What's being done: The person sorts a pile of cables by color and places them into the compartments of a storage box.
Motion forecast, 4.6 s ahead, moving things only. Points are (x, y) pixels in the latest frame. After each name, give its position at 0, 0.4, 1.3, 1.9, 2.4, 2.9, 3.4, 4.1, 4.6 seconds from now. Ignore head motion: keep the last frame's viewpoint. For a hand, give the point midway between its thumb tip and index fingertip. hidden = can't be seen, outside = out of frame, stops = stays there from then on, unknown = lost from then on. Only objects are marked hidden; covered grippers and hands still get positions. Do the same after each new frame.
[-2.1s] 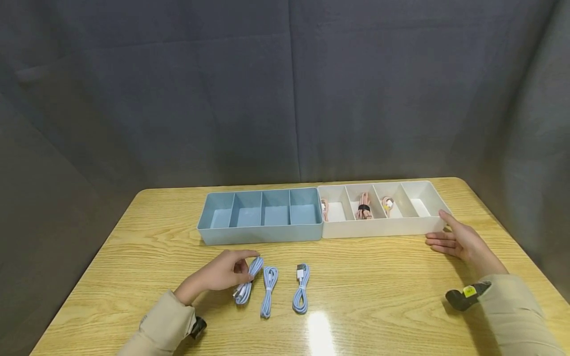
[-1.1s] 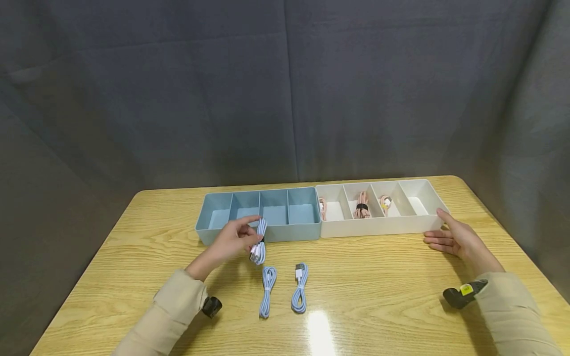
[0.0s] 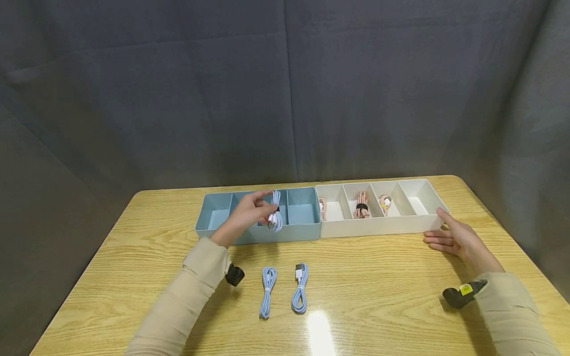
blue coiled cable with black strap: (276, 211) (282, 206) (296, 200) (309, 212) stops
left hand: (278, 197) (285, 192) (296, 187) (291, 188) (288, 195) (287, 204) (286, 222) (279, 239) (276, 251)

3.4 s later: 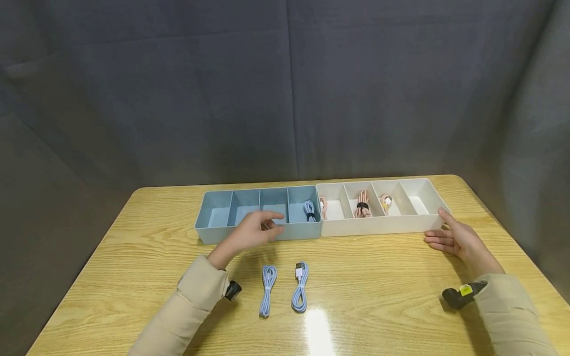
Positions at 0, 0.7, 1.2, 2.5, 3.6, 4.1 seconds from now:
light blue coiled cable: (267, 291) (267, 291) (267, 291) (268, 291) (271, 269) (272, 250)
left hand: (286, 221) (279, 238) (276, 250) (277, 265) (273, 245) (272, 229)

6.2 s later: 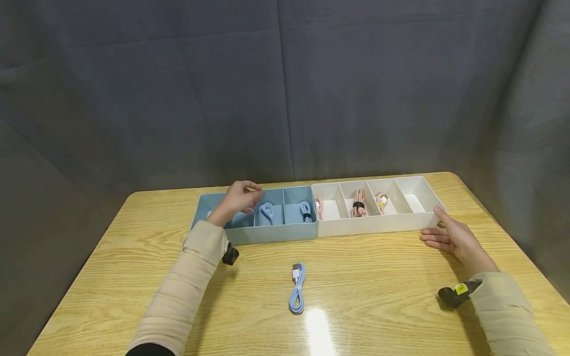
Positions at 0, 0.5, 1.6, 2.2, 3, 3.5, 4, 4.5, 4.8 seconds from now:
left hand: (265, 191) (271, 196) (278, 219) (286, 237) (294, 250) (300, 257) (304, 267) stops

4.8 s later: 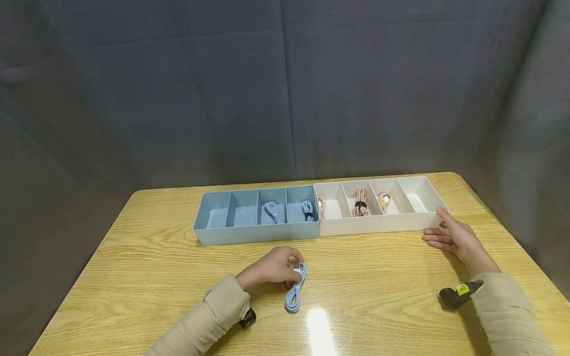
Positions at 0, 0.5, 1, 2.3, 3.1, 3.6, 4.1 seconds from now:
light blue coiled USB cable: (296, 288) (294, 285) (288, 276) (258, 227) (243, 208) (251, 214) (251, 214)
left hand: (303, 267) (301, 266) (295, 255) (263, 210) (246, 194) (244, 191) unknown

